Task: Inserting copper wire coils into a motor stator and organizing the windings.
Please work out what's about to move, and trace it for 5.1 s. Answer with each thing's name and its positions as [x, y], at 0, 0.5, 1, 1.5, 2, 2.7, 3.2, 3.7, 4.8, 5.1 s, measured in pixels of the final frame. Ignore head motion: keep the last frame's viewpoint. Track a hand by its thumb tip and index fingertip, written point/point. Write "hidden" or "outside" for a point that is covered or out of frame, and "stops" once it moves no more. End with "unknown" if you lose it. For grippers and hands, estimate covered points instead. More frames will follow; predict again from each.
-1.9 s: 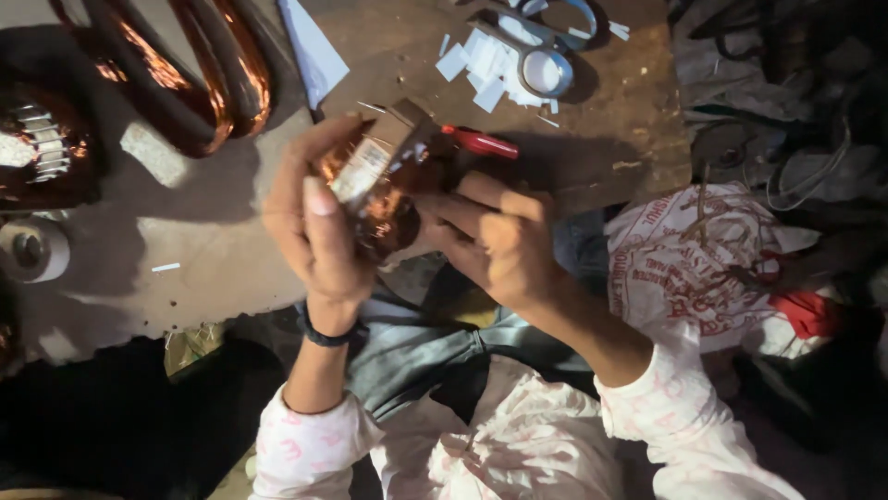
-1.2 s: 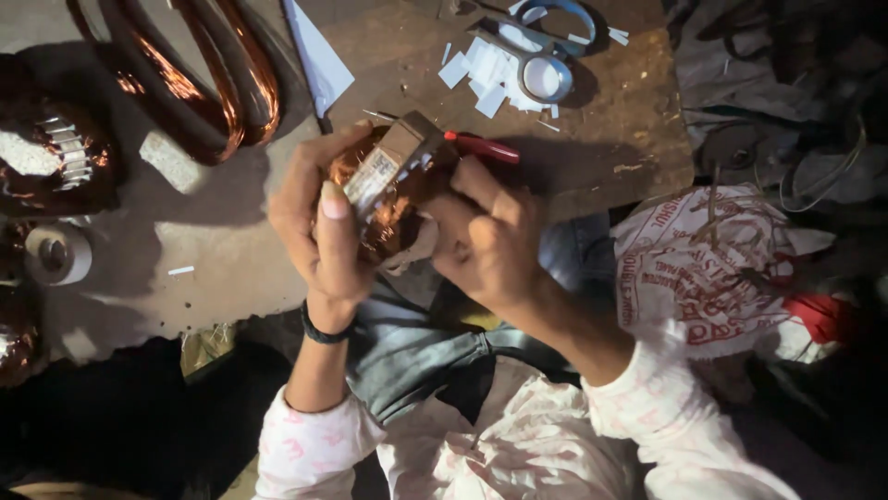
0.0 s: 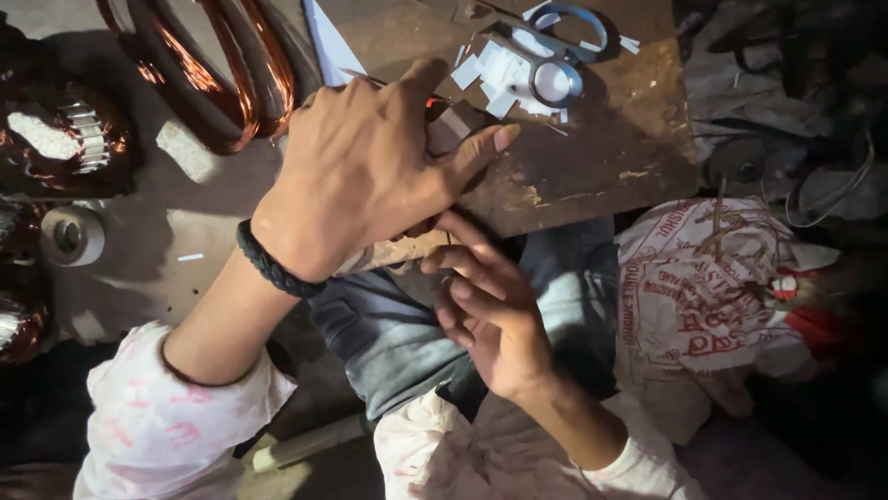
copper-wound motor stator: [437, 150] [432, 159] [434, 165] [429, 169] [433, 170] [407, 188] [397, 193] [393, 199] [410, 208] [405, 201]
left hand: [500, 134]/[428, 66] [492, 142]/[466, 118] [482, 169]/[457, 137] [478, 171]/[447, 125] [481, 177]/[455, 149] [326, 268]/[213, 185] [437, 269]/[332, 102] [400, 304]/[348, 219] [382, 266]/[374, 237] [353, 254]/[345, 203]
right hand: [454, 290]/[444, 221] [440, 288]/[425, 234] [426, 238]/[418, 242] [454, 210]/[451, 208] [451, 213]/[442, 206] [621, 288]/[629, 283] [426, 355]/[454, 265] [490, 238]/[459, 214] [493, 239]/[488, 231] [507, 200]/[505, 186]

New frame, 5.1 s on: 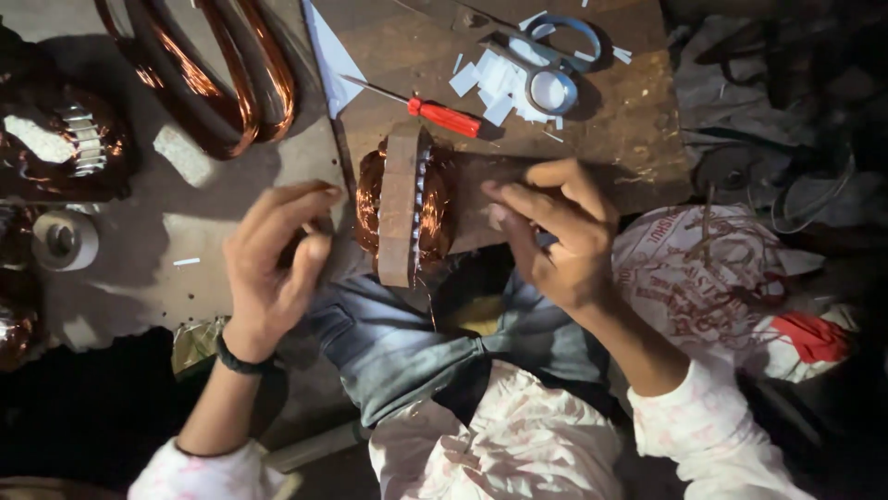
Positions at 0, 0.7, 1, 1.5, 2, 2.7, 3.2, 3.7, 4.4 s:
left hand: [350, 258]/[342, 207] [356, 226]/[357, 200] [374, 216]/[388, 185] [380, 216]/[387, 188] [392, 200]/[401, 188] [401, 236]/[416, 198] [396, 240]/[409, 198] [377, 234]/[408, 185] [393, 223]/[397, 176]
right hand: [502, 205]/[501, 191] [472, 237]/[451, 216] [460, 215]/[450, 193] [472, 207]/[447, 196] [498, 273]/[457, 239] [485, 250]/[462, 225] [483, 247]/[460, 231] [452, 222]/[448, 190] [460, 231]/[466, 209]

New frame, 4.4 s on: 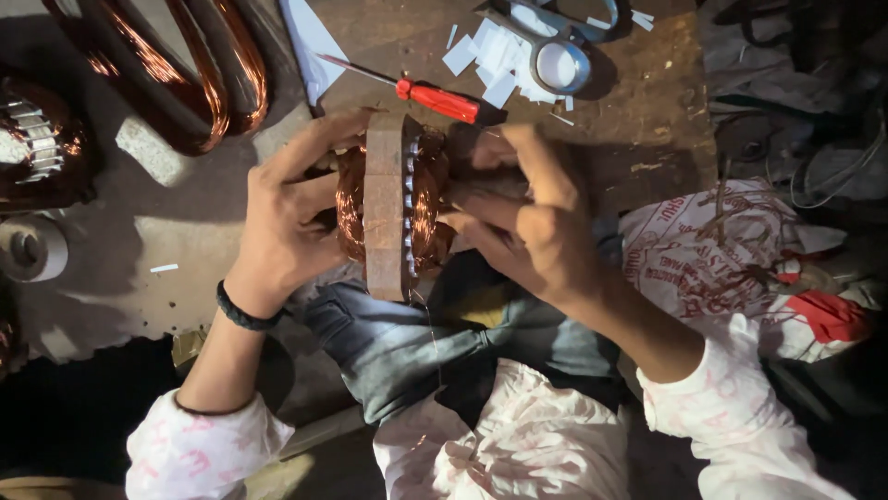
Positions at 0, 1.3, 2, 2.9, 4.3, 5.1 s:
left hand: [381, 216]/[381, 167] [342, 227]/[354, 190] [348, 239]/[350, 214] [342, 220]/[343, 177] [326, 235]/[333, 198] [369, 298]/[352, 229]
right hand: [452, 223]/[457, 200] [460, 214]/[463, 210] [474, 222]/[473, 214] [476, 190]/[438, 176] [447, 218]/[441, 196] [548, 154]/[509, 112]

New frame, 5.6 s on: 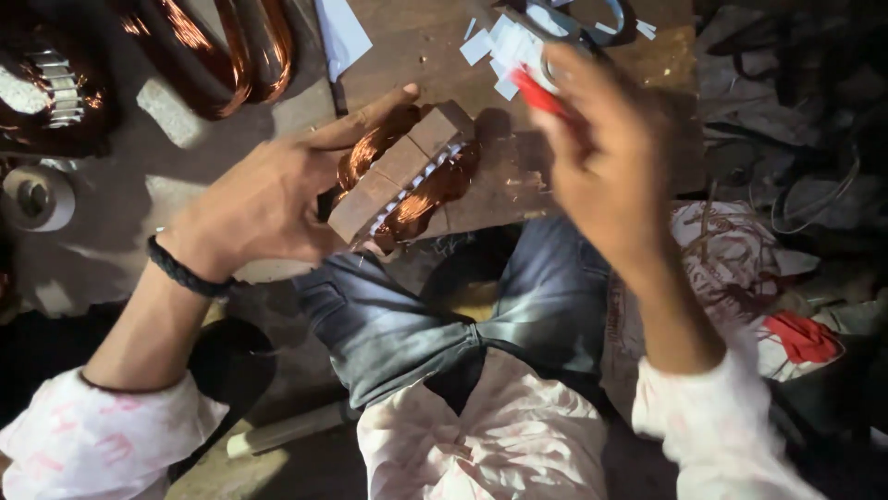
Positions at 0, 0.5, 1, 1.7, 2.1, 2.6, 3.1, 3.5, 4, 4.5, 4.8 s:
copper-wound motor stator: [404, 175] [427, 171] [431, 167] [431, 162] [428, 170] [428, 165] [426, 169] [428, 168] [430, 169] [421, 160] [422, 164]
red-handled screwdriver: [527, 83] [526, 238] [512, 228] [502, 216] [480, 211] [477, 211] [506, 230] [496, 210] [478, 207] [478, 199] [522, 211]
left hand: [336, 242]/[322, 203] [346, 177]/[396, 158] [379, 178]/[395, 164] [405, 168]/[431, 126] [411, 186]/[444, 123] [414, 182]/[441, 120] [388, 182]/[395, 145] [397, 167]/[420, 132] [413, 193]/[437, 133] [406, 181]/[424, 128] [372, 186]/[373, 151]
right hand: [545, 109]/[553, 45] [539, 249]/[523, 214] [507, 219]/[508, 213] [524, 261]/[514, 231] [493, 252]/[488, 231] [521, 278]/[498, 237] [515, 236]/[511, 219] [539, 251]/[522, 229] [516, 245]/[500, 223] [529, 265]/[510, 230] [573, 257]/[548, 223]

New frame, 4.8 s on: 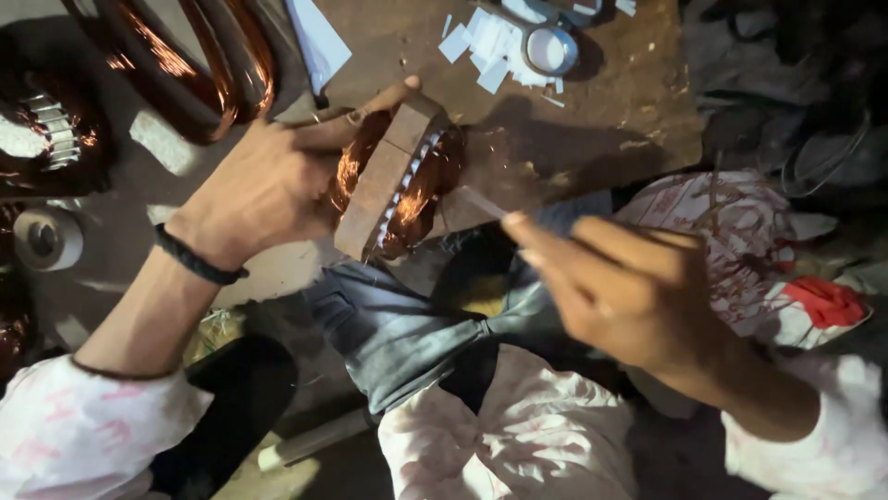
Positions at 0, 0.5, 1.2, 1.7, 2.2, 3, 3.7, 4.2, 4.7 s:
copper-wound motor stator: [394, 178] [393, 190] [400, 192] [397, 195] [407, 196] [409, 185] [409, 184] [397, 184] [399, 193]
red-handled screwdriver: [499, 214] [498, 125] stops
left hand: [347, 205]/[343, 171] [407, 273]/[384, 147] [404, 258]/[379, 184] [405, 258]/[384, 184] [391, 269]/[360, 222] [398, 264]/[367, 217] [400, 258]/[359, 222] [387, 260]/[363, 201] [392, 256]/[378, 201]
right hand: [553, 256]/[523, 225] [468, 218]/[464, 203] [449, 216]/[447, 206] [450, 213]/[453, 218] [449, 232]/[440, 207] [452, 216]/[442, 200] [505, 215]/[503, 196] [446, 215]/[442, 203] [467, 237]/[462, 212]

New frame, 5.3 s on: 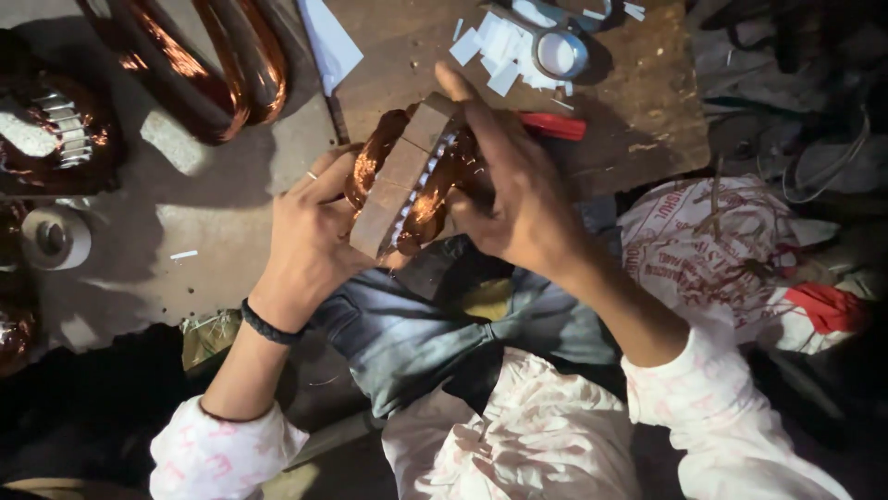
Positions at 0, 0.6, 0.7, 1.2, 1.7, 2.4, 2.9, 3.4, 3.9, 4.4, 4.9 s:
left hand: [403, 248]/[383, 192] [400, 249]/[383, 205] [401, 254]/[383, 200] [402, 246]/[378, 197] [410, 253]/[388, 205] [407, 250]/[390, 198] [402, 250]/[383, 206] [407, 252]/[390, 206] [405, 262]/[382, 211] [405, 261]/[389, 204] [411, 261]/[378, 222]
right hand: [459, 191]/[463, 70] [461, 198]/[467, 93] [464, 198]/[469, 93] [540, 250]/[565, 172] [487, 212]/[489, 190] [459, 206]/[466, 200] [460, 211]/[467, 207] [461, 207]/[460, 199] [460, 206]/[454, 196] [461, 200]/[457, 193] [457, 211]/[461, 198]

